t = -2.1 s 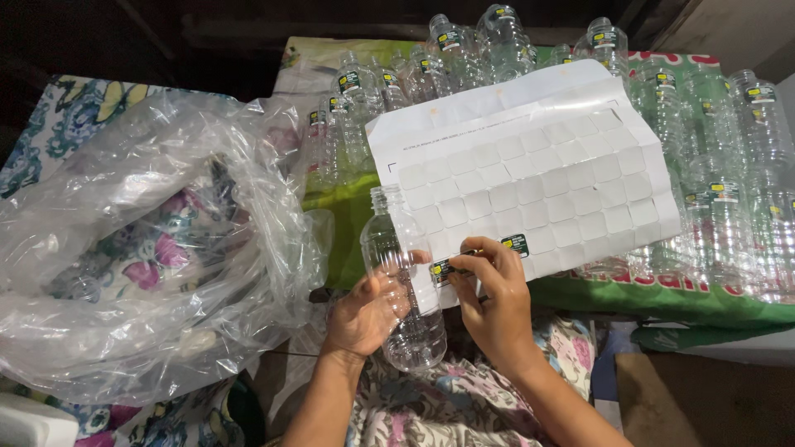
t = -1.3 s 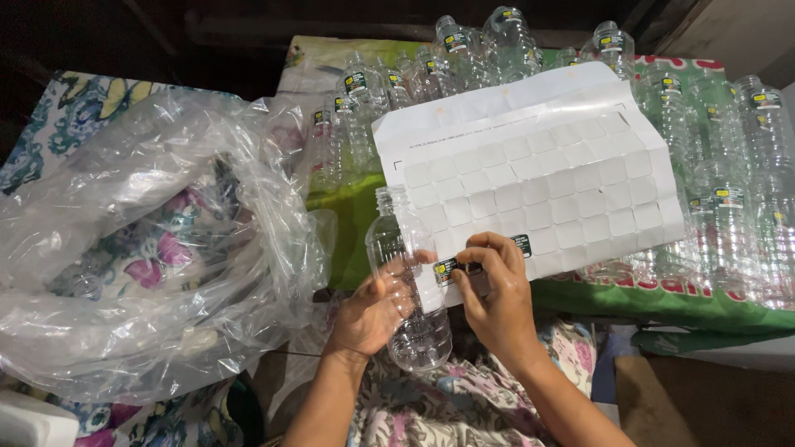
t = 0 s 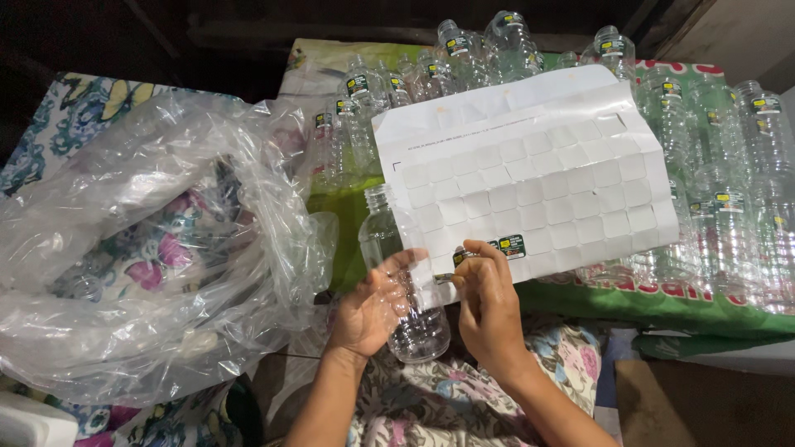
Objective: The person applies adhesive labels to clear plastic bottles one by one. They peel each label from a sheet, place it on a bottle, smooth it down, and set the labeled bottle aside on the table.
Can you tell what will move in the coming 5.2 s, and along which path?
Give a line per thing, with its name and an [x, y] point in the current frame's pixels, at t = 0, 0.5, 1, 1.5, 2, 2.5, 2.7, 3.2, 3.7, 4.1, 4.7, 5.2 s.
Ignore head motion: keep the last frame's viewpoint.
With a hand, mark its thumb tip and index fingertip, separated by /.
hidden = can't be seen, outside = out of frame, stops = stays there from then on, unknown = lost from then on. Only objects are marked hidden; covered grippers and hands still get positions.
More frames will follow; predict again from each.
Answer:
clear plastic bottle: [401, 276] [383, 266] [375, 259] [417, 279] [454, 320] [456, 326] stops
small black and yellow label: [445, 278] [464, 261] [472, 261] [495, 274] [502, 231] [489, 239] [489, 242] [500, 304] [479, 328] [474, 317] [469, 318] [466, 320]
left hand: [371, 276]/[418, 253] [356, 270]/[391, 242] [363, 268]/[378, 236] [408, 279]/[409, 242] [419, 293]/[459, 267] [457, 323]/[447, 269] [461, 321]/[446, 269] [440, 299]/[443, 267] [449, 305]/[438, 263] stops
right hand: [463, 280]/[461, 271] [477, 269]/[474, 262] [488, 267]/[485, 265] [518, 279]/[515, 276] [483, 315]/[513, 245] [478, 310]/[500, 250] [482, 306]/[500, 255] [527, 314]/[524, 304] [501, 321]/[495, 296] [495, 313]/[498, 290] [491, 314]/[492, 294] [488, 315]/[491, 296]

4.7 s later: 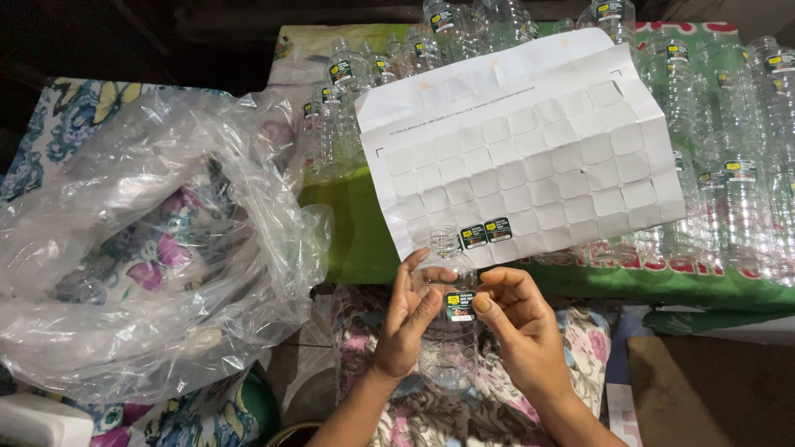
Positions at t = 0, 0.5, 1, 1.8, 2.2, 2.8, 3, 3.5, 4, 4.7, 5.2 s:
clear plastic bottle: [447, 317] [446, 317] [446, 317] [441, 316] [446, 317] [441, 313] [427, 303] [614, 237] outside [750, 184] [750, 184]
small black and yellow label: [461, 305] [458, 307] [458, 306] [450, 304] [455, 308] [447, 297] [423, 280] [607, 200] [775, 157] [738, 139] [738, 139]
left hand: [436, 291]/[430, 250] [435, 293]/[429, 252] [438, 296]/[431, 252] [430, 294]/[425, 252] [437, 298]/[433, 254] [428, 288]/[425, 249] [402, 276]/[402, 242] [475, 262]/[473, 229] [522, 270]/[521, 238] [485, 260]/[489, 232] [308, 254]/[312, 240]
right hand: [483, 300]/[484, 279] [480, 301]/[482, 282] [479, 302]/[482, 281] [484, 296]/[486, 277] [480, 295]/[484, 277] [470, 306]/[479, 282] [458, 314]/[466, 276] [612, 283]/[649, 231] [764, 216]/outside outside [385, 217]/[377, 204]

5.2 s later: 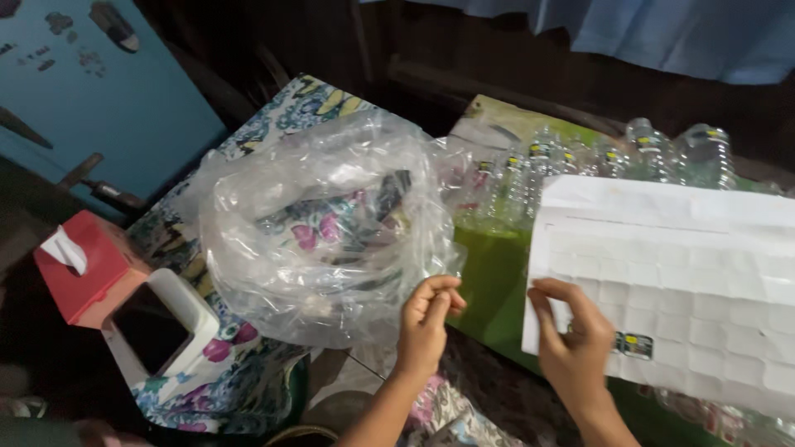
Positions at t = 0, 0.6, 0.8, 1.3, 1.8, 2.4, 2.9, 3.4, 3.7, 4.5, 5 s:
clear plastic bottle: hidden hidden hidden [338, 251] [399, 298] [528, 369] [506, 396] [521, 400] [523, 403] [539, 400] [539, 399]
white label backing sheet: [671, 292] [671, 292] [671, 292] [671, 292] [671, 292] [671, 292] [671, 292] [682, 307] [688, 312] [697, 306] [696, 305]
left hand: [449, 292]/[457, 282] [314, 233]/[295, 218] [310, 231]/[283, 217] [319, 241]/[305, 218] [402, 311]/[391, 286] [537, 397]/[538, 331] [513, 359]/[523, 349] [521, 356]/[550, 355] [516, 355]/[548, 350] [536, 370]/[570, 352] [537, 366]/[572, 349]
right hand: [540, 297]/[539, 283] [344, 261]/[336, 239] [324, 258]/[320, 238] [342, 261]/[340, 237] [394, 323]/[405, 260] [512, 394]/[557, 330] [588, 386]/[603, 368] [583, 382]/[598, 366] [584, 376]/[604, 359] [594, 366]/[613, 351] [594, 367]/[604, 346]

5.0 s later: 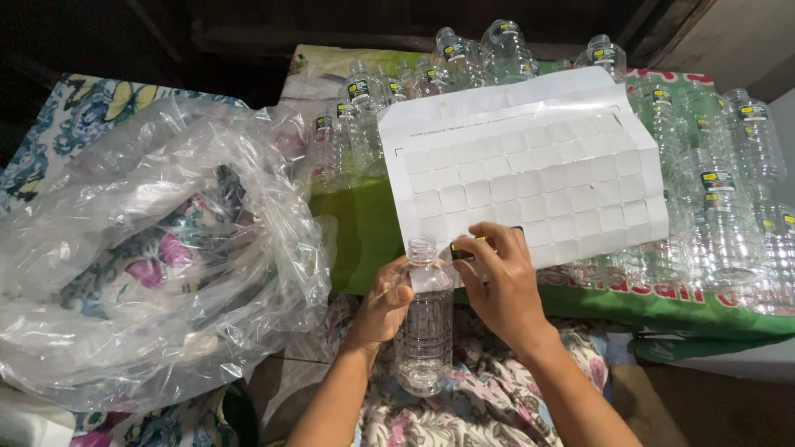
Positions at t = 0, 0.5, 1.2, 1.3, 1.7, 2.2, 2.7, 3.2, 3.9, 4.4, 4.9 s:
clear plastic bottle: [424, 318] [421, 314] [421, 311] [421, 311] [421, 310] [420, 311] [418, 307] [404, 297] [442, 334] [435, 329] [435, 324]
small black and yellow label: [462, 250] [462, 244] [459, 243] [459, 244] [459, 245] [463, 244] [469, 240] [475, 235] [463, 249] [454, 260] [480, 249]
left hand: [406, 292]/[440, 259] [393, 284]/[430, 255] [395, 283]/[430, 251] [393, 283]/[429, 253] [394, 281]/[428, 253] [394, 280]/[429, 249] [393, 275]/[424, 253] [395, 276]/[385, 226] [456, 334]/[460, 280] [420, 309]/[441, 267] [426, 278]/[444, 264]
right hand: [460, 267]/[460, 245] [461, 264]/[454, 240] [458, 264]/[455, 241] [456, 263]/[449, 241] [457, 261]/[456, 250] [455, 263]/[459, 245] [467, 245]/[467, 239] [492, 248]/[489, 229] [486, 274]/[468, 253] [481, 271]/[472, 261] [498, 257]/[491, 251]

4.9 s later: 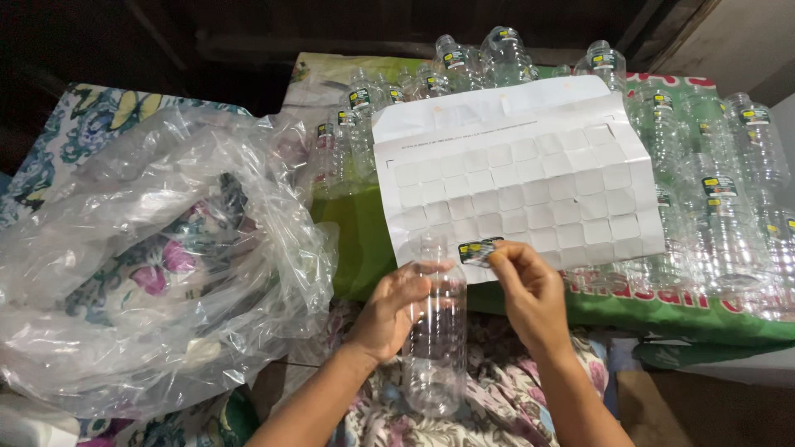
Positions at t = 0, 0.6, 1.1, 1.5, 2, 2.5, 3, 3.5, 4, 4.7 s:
clear plastic bottle: [435, 329] [458, 339] [467, 346] [461, 335] [463, 334] [464, 333] [464, 334] [462, 336] stops
small black and yellow label: [481, 253] [508, 300] [493, 303] [497, 326] [480, 328] [479, 330] [477, 330] [476, 329] [468, 323] [467, 328]
left hand: [424, 284]/[443, 269] [445, 295]/[441, 275] [464, 328]/[454, 289] [453, 314]/[440, 273] [452, 314]/[441, 273] [459, 325]/[442, 274] [461, 325]/[444, 275] [458, 320]/[443, 276] [448, 315]/[436, 273] [450, 321]/[438, 274]
right hand: [498, 261]/[491, 256] [532, 304]/[512, 298] [484, 333]/[501, 310] [515, 319]/[496, 313] [498, 325]/[492, 329] [497, 327]/[491, 329] [494, 326]/[489, 329] [493, 326]/[489, 328] [501, 317]/[488, 319] [489, 317]/[487, 318]

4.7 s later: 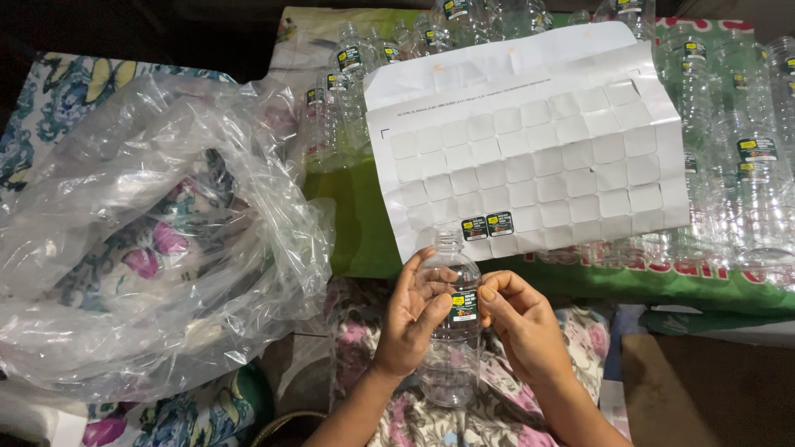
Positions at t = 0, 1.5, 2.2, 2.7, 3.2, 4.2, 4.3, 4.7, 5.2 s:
clear plastic bottle: [448, 320] outside outside outside outside hidden hidden hidden hidden
small black and yellow label: [463, 307] outside outside hidden hidden hidden hidden hidden hidden
large clear plastic bag: [157, 237] [157, 237] [157, 237] [157, 237] [157, 237] [125, 236] [108, 231] [41, 230] [45, 265]
left hand: [445, 300]/[432, 250] [671, 295]/[657, 246] [701, 292]/[687, 245] [697, 285]/[681, 242] [651, 249]/[657, 215] [29, 177]/[48, 161] [50, 176]/[72, 161] outside outside
right hand: [487, 294]/[485, 294] outside outside outside outside [206, 231]/[198, 206] [202, 201]/[187, 179] [202, 117]/[185, 79] [225, 220]/[195, 197]

